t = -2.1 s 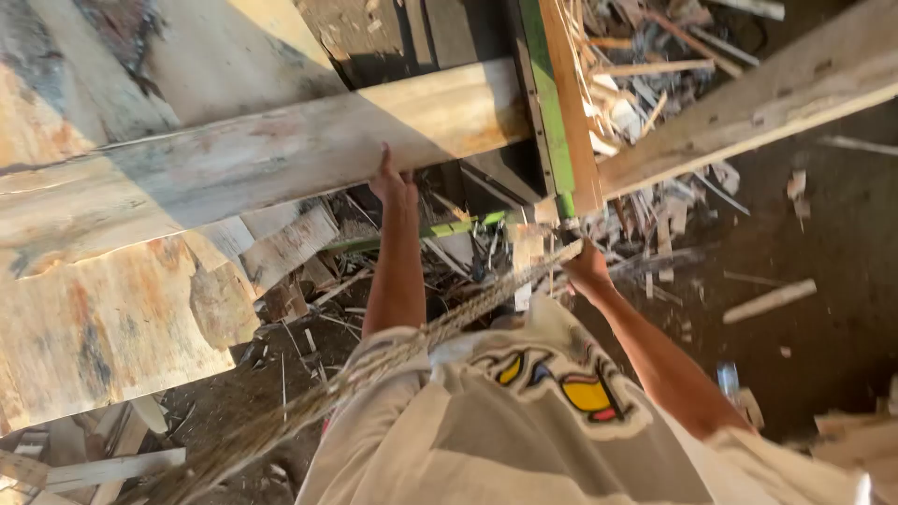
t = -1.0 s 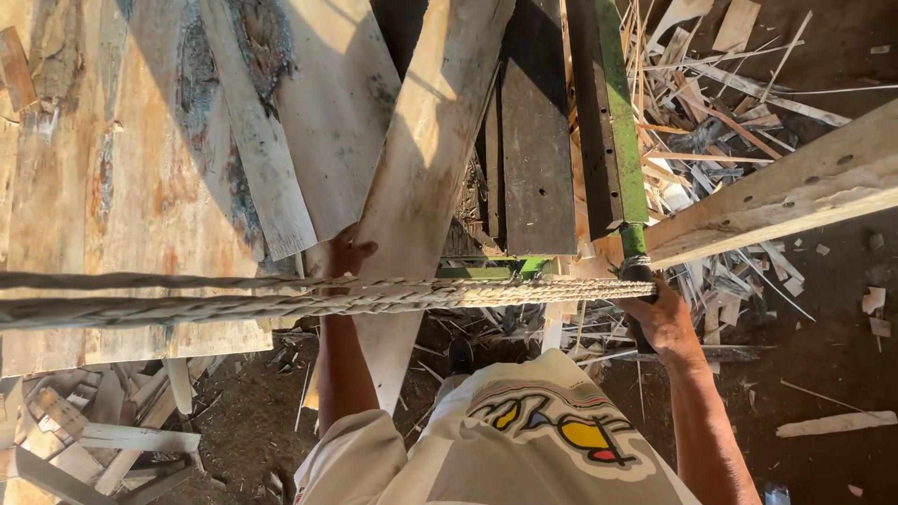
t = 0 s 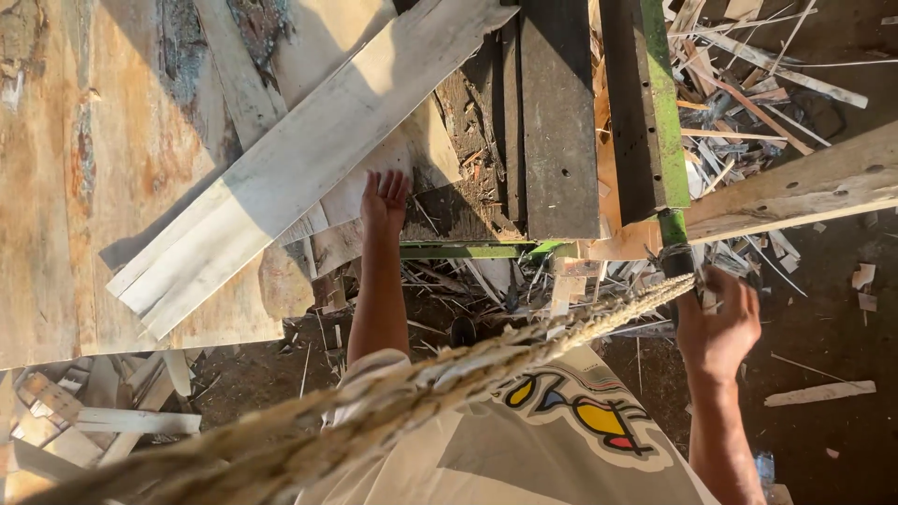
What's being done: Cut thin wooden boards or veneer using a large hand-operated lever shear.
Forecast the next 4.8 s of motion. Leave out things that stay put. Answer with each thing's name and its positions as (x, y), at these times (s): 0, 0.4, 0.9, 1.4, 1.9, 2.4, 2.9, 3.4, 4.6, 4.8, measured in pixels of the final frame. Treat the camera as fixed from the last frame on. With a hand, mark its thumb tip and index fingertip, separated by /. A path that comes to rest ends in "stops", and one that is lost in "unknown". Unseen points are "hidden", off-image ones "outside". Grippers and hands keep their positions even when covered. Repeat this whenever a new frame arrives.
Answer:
green shear lever with black grip: (662, 133) (662, 133) (662, 133) (662, 133) (662, 133) (679, 135) (677, 132) (636, 143) (670, 138) (670, 138)
long pale veneer strips: (309, 161) (319, 165) (298, 227) (471, 110) (549, 121) (569, 128) (561, 137) (556, 126) (557, 143) (546, 164)
left hand: (367, 173)/(379, 171) (366, 148)/(376, 159) (186, 244)/(197, 255) (461, 146)/(408, 111) (536, 271)/(528, 269) (554, 228)/(552, 232) (551, 228)/(550, 227) (552, 219)/(544, 218) (518, 281)/(513, 261) (531, 284)/(522, 260)
right hand: (693, 286)/(710, 278) (580, 320)/(589, 299) (528, 225)/(558, 165) (523, 225)/(514, 223) (603, 252)/(596, 239) (669, 291)/(677, 260) (677, 269)/(677, 250) (624, 281)/(630, 268) (578, 288)/(568, 256) (579, 278)/(570, 261)

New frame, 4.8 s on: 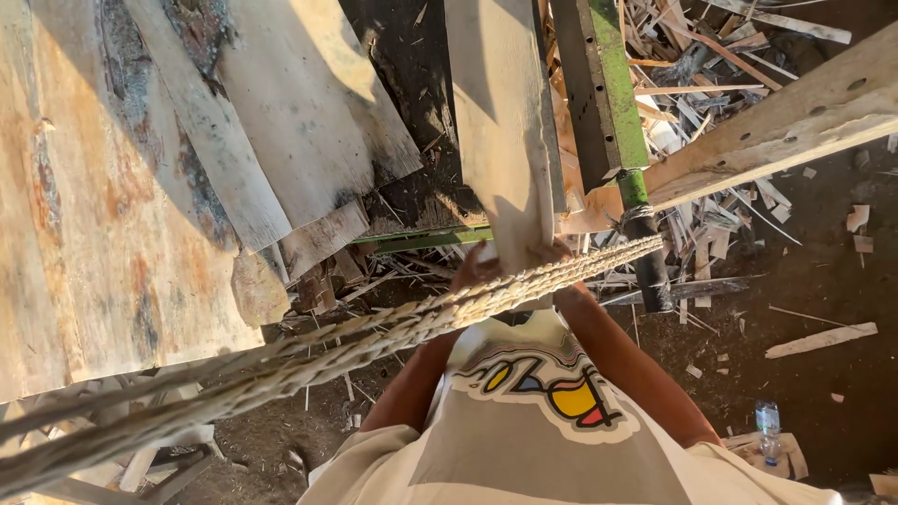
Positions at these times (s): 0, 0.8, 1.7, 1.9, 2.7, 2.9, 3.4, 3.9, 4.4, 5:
green shear lever with black grip: (620, 105) (615, 94) (620, 106) (615, 107) (594, 123) (608, 121) (642, 152) stops
long pale veneer strips: (502, 140) (525, 101) (526, 117) (523, 118) (519, 128) (510, 128) (495, 182) (492, 166) (414, 212) (417, 220)
left hand: (500, 264)/(491, 240) (544, 199)/(519, 171) (536, 189)/(511, 159) (536, 187)/(510, 160) (532, 180)/(510, 152) (524, 196)/(512, 169) (498, 258)/(495, 239) (481, 174)/(471, 159) (386, 262)/(387, 244) (385, 292)/(384, 271)
right hand: (549, 253)/(541, 236) (621, 259)/(632, 221) (640, 263)/(645, 211) (633, 263)/(650, 203) (597, 264)/(608, 239) (613, 266)/(616, 239) (560, 296)/(546, 294) (528, 316)/(529, 315) (478, 205)/(488, 191) (474, 188)/(473, 187)

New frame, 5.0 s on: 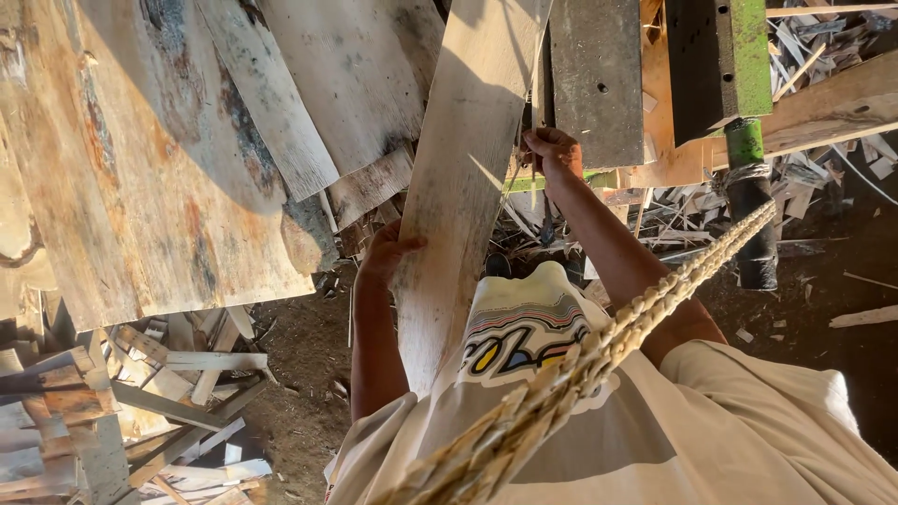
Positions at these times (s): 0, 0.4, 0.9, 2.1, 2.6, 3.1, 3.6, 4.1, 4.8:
long pale veneer strips: (463, 168) (462, 171) (475, 173) (445, 145) (446, 155) (395, 151) (401, 117) (414, 113) (401, 117)
left hand: (426, 243)/(424, 221) (423, 255)/(422, 233) (422, 271)/(423, 249) (414, 210)/(411, 188) (397, 222)/(398, 207) (340, 130)/(326, 118) (375, 138)/(380, 133) (425, 151)/(420, 139) (446, 185)/(435, 168)
right hand: (527, 135)/(526, 134) (532, 109)/(529, 116) (575, 108)/(566, 117) (511, 126)/(512, 128) outside (502, 207)/(497, 189) (552, 239)/(546, 225) (556, 248)/(553, 228) (567, 260)/(563, 247)

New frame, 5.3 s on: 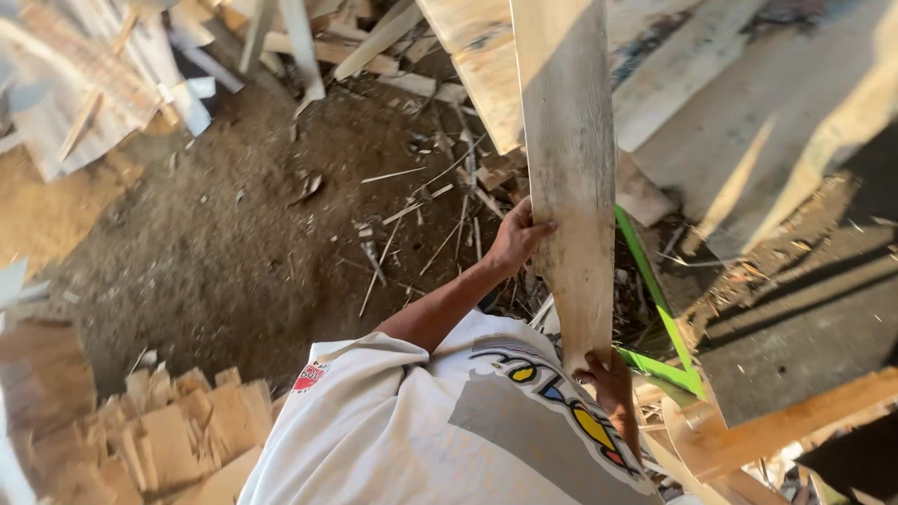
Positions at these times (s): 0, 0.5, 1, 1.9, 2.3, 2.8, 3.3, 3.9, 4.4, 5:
long pale veneer strips: (567, 147) (306, 128) hidden hidden hidden hidden hidden hidden hidden hidden
short jagged orange-stained veneer piece: (793, 428) (793, 428) (793, 428) (793, 428) (793, 428) (793, 428) (854, 444) outside (867, 344) (848, 323)
left hand: (553, 222)/(554, 197) (255, 153)/(275, 127) (332, 262)/(339, 278) (492, 281)/(500, 280) (514, 279)/(520, 274) (504, 268)/(503, 263) (505, 270)/(502, 277) (630, 316)/(643, 315) (687, 293)/(699, 287) (668, 274)/(691, 263)
right hand: (588, 354)/(590, 344) (442, 283)/(443, 272) (322, 243)/(322, 236) (518, 328)/(518, 325) (549, 360)/(546, 355) (661, 417)/(652, 420) (668, 395)/(655, 399) outside (745, 400)/(772, 387) outside/(760, 463)

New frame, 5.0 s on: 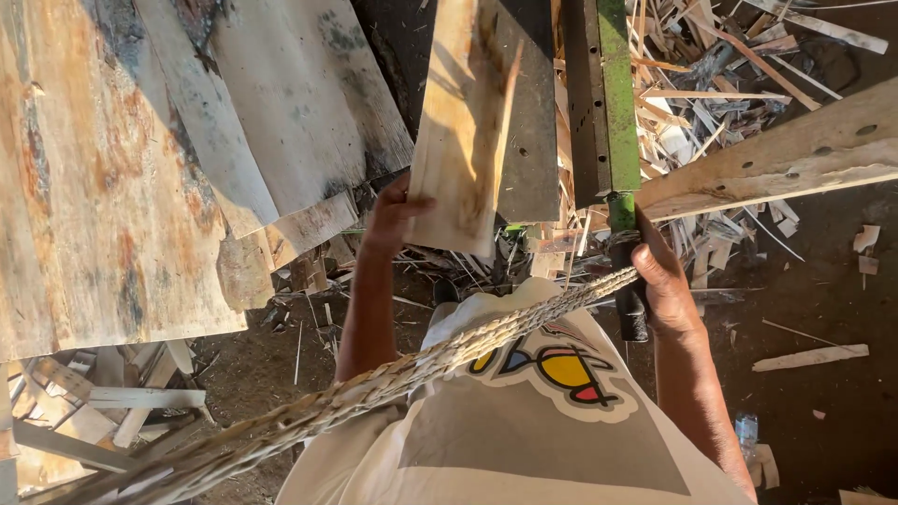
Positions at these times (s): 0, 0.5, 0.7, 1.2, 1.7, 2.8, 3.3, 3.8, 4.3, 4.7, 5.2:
short jagged orange-stained veneer piece: (463, 140) (450, 152) (440, 156) (456, 127) (489, 91) (468, 102) (444, 95) (457, 73) (480, 61) (480, 50) (480, 63)
left hand: (436, 205)/(437, 176) (391, 226)/(398, 233) (397, 222)/(384, 217) (363, 149)/(347, 135) (397, 89)/(383, 69) (392, 124)/(388, 123) (398, 143)/(407, 139) (404, 113)/(376, 103) (424, 92)/(398, 65) (430, 83)/(398, 58) (423, 83)/(414, 72)
right hand: (644, 254)/(629, 205) (625, 281)/(634, 198) (597, 282)/(624, 213) (606, 305)/(629, 213) (605, 256)/(616, 216) (585, 259)/(594, 246) (594, 268)/(598, 250) (593, 262)/(608, 247) (612, 256)/(616, 230) (584, 257)/(595, 239) (597, 257)/(612, 234)

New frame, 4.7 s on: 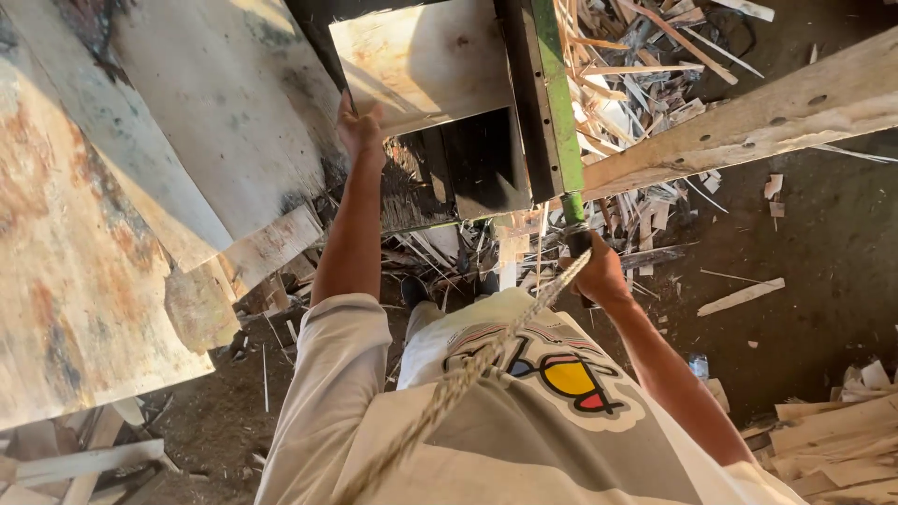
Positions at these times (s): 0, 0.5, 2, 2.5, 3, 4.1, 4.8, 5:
green shear lever with black grip: (557, 119) (564, 116) (590, 121) (598, 120) hidden hidden hidden hidden
short jagged orange-stained veneer piece: (424, 65) (424, 76) (430, 161) (387, 229) (343, 316) hidden hidden hidden
left hand: (378, 104)/(339, 82) (368, 103)/(356, 92) (393, 218)/(391, 213) (370, 301)/(362, 293) (326, 384)/(325, 365) (194, 447)/(202, 428) (214, 344)/(211, 328) (222, 341)/(219, 325)
right hand: (562, 259)/(569, 239) (577, 259)/(587, 235) (605, 251)/(610, 244) (567, 256)/(552, 243) (405, 348)/(396, 332) (278, 412)/(278, 400) (264, 289)/(256, 258) (252, 278)/(255, 235)

